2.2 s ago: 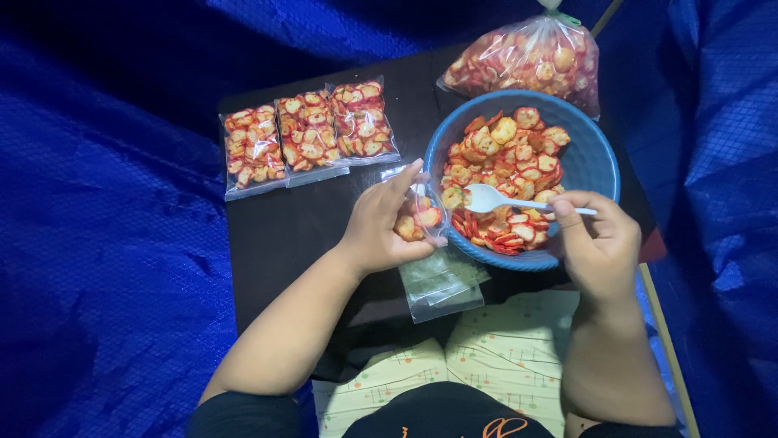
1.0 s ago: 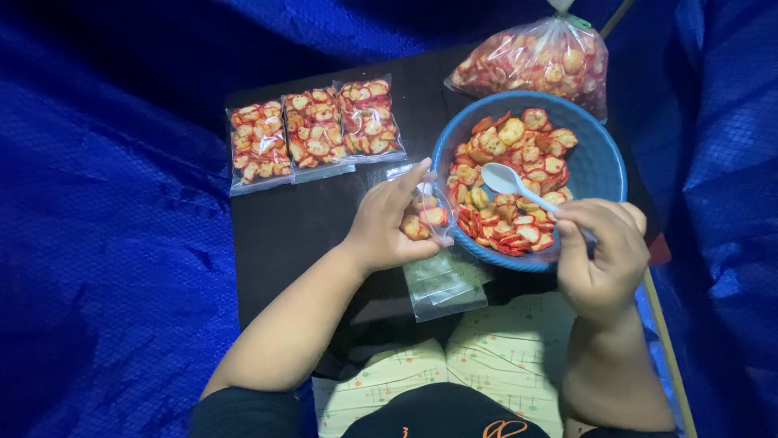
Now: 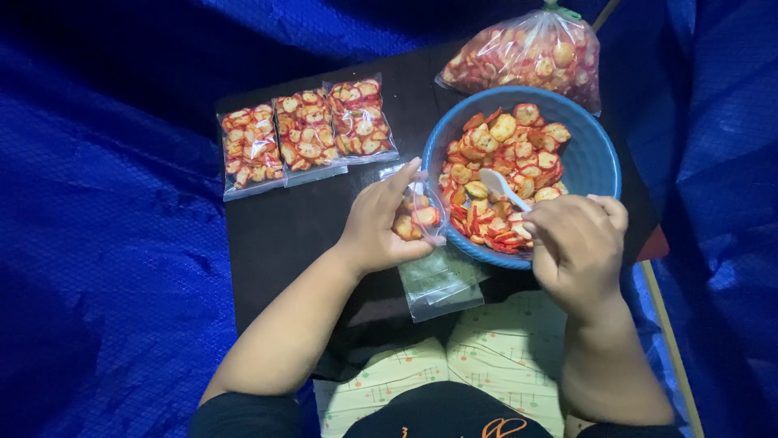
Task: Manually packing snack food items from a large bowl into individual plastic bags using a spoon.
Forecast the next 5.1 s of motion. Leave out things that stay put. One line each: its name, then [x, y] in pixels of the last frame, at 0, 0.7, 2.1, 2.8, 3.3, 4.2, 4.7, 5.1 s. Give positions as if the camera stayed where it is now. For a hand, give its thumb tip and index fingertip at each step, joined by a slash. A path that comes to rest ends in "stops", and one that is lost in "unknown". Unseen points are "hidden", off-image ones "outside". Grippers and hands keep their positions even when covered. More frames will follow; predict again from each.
white plastic spoon: [511, 195] [502, 205] [508, 204] [524, 199] [512, 207] [503, 201] [489, 223] [495, 221]
small zip bag of red snacks: [415, 214] [415, 215] [416, 215] [416, 214] [417, 215] [416, 215] [397, 205] [408, 236]
left hand: [437, 245]/[418, 158] [439, 244]/[418, 157] [437, 245]/[418, 158] [436, 243]/[419, 161] [438, 246]/[420, 159] [438, 245]/[419, 159] [427, 223]/[379, 147] [447, 251]/[353, 171]
right hand: [526, 218]/[523, 222] [545, 208]/[539, 207] [558, 212]/[550, 215] [552, 214]/[553, 211] [558, 211]/[552, 210] [526, 229]/[523, 227] [510, 259]/[510, 237] [402, 308]/[431, 230]

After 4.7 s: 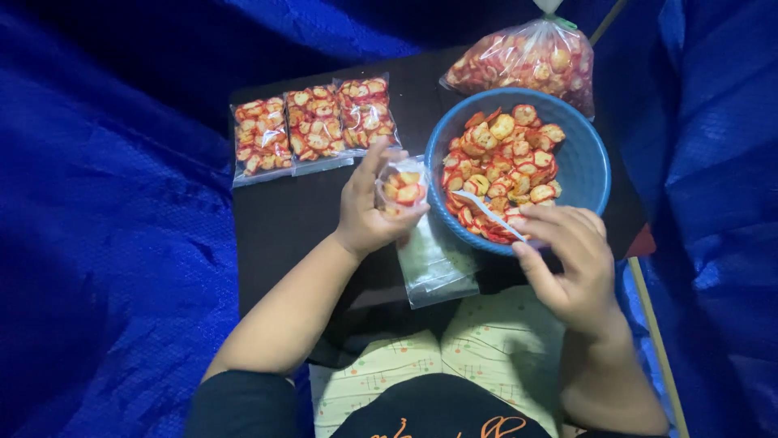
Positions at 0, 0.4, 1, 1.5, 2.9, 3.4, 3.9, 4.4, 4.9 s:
small zip bag of red snacks: [401, 195] [412, 224] [412, 259] [417, 260] [418, 279] [418, 286] [427, 288] [412, 269] [417, 272]
left hand: [430, 214]/[385, 137] [450, 238]/[361, 157] [428, 291]/[414, 261] [435, 288]/[418, 258] [435, 293]/[411, 236] [414, 270]/[412, 246] [424, 277]/[422, 253] [397, 260]/[399, 253] [410, 268]/[408, 260]
right hand: [510, 248]/[511, 227] [403, 296]/[434, 220] [428, 282]/[416, 258] [440, 259]/[420, 245] [433, 281]/[429, 250] [434, 289]/[432, 257] [446, 263]/[437, 259] [420, 273]/[422, 251] [417, 269]/[422, 253]

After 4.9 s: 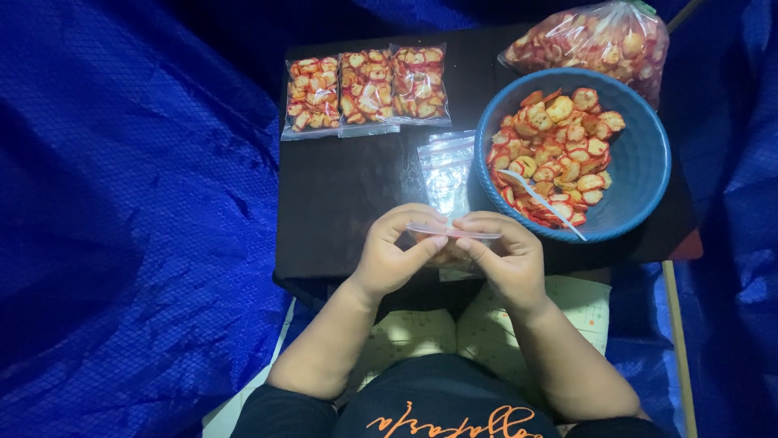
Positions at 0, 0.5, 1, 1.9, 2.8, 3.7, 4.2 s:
small zip bag of red snacks: [451, 246] [453, 247] [456, 248] [454, 249] [446, 248] [455, 240] [408, 225]
left hand: [445, 241]/[445, 232] [452, 238]/[452, 232] [453, 239]/[454, 234] [456, 236]/[455, 238] [453, 242]/[451, 239] [396, 231]/[397, 221] [417, 241]/[414, 208]
right hand: [451, 244]/[458, 229] [455, 245]/[459, 232] [457, 243]/[461, 235] [455, 243]/[463, 240] [454, 239]/[456, 233] [480, 231]/[478, 230] [441, 278]/[444, 269]

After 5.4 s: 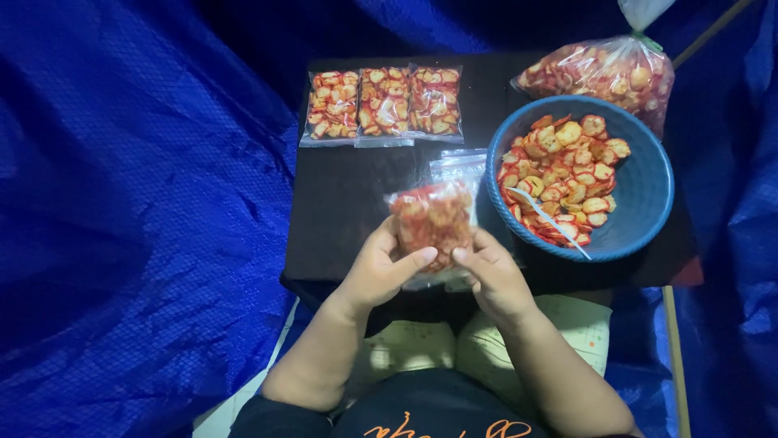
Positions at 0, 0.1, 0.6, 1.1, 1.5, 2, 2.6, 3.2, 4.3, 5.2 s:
small zip bag of red snacks: [433, 230] [432, 229] [434, 233] [335, 184] [303, 173] [310, 177] stops
empty clear zip bag: hidden hidden hidden hidden hidden hidden [449, 224] [483, 248] [460, 231] [461, 262]
left hand: [436, 258]/[430, 216] [432, 252]/[425, 214] [438, 259]/[419, 198] [333, 194]/[304, 160] [334, 201]/[297, 156] [345, 216]/[327, 175] [449, 256]/[436, 206] [447, 250]/[434, 187] [424, 252]/[417, 226] [474, 284]/[464, 252]
right hand: [455, 249]/[450, 230] [444, 261]/[444, 235] [456, 242]/[453, 211] [418, 258]/[427, 213] [425, 265]/[427, 227] [443, 262]/[450, 226] [466, 243]/[460, 225] [543, 276]/[522, 260] [509, 278]/[512, 264] [477, 271]/[467, 270]

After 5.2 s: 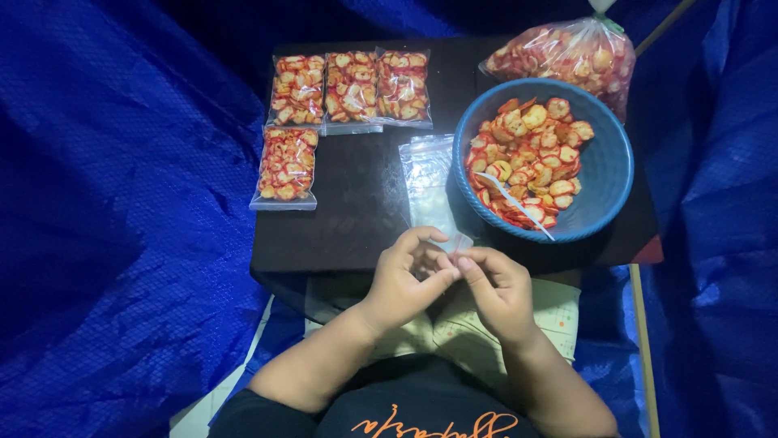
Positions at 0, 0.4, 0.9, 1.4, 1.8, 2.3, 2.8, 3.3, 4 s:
white plastic spoon: [514, 203] [514, 203] [514, 203] [514, 203] [514, 203] [514, 203] [514, 203] [505, 197] [519, 178]
empty clear zip bag: [442, 252] [451, 241] [469, 249] [451, 249] [451, 237] [440, 213] [433, 183] [424, 174] [423, 175]
left hand: [456, 274]/[446, 241] [431, 250]/[424, 231] [470, 277]/[450, 242] [407, 239]/[397, 198] [447, 290]/[424, 195] [447, 247]/[472, 174] [444, 224]/[461, 144] [443, 218]/[451, 137] [443, 218]/[449, 137]
right hand: [459, 260]/[449, 260] [481, 254]/[482, 253] [470, 262]/[469, 253] [481, 280]/[492, 253] [464, 275]/[477, 232] [440, 239]/[447, 223] [478, 227]/[478, 201] [525, 220]/[527, 204] [532, 190]/[536, 175]

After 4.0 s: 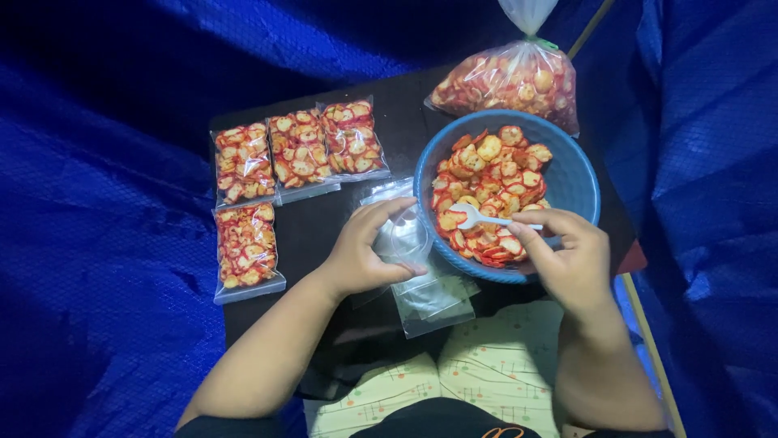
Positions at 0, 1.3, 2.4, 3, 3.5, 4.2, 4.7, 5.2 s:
white plastic spoon: [490, 220] [587, 171] [516, 220] [439, 246] [437, 242] [457, 248] [488, 235] [483, 232]
empty clear zip bag: [396, 240] [398, 238] [400, 237] [406, 247] [409, 248] stops
left hand: [424, 278]/[414, 198] [421, 275]/[414, 201] [428, 272]/[414, 195] [431, 283]/[418, 197] [435, 292]/[419, 196] [432, 272]/[419, 198] stops
right hand: [505, 230]/[505, 215] [601, 192]/[600, 184] [583, 251]/[562, 240] [463, 267]/[453, 258] [470, 258]/[458, 250] [502, 262]/[489, 257] [538, 252]/[525, 249] [552, 242]/[525, 245]

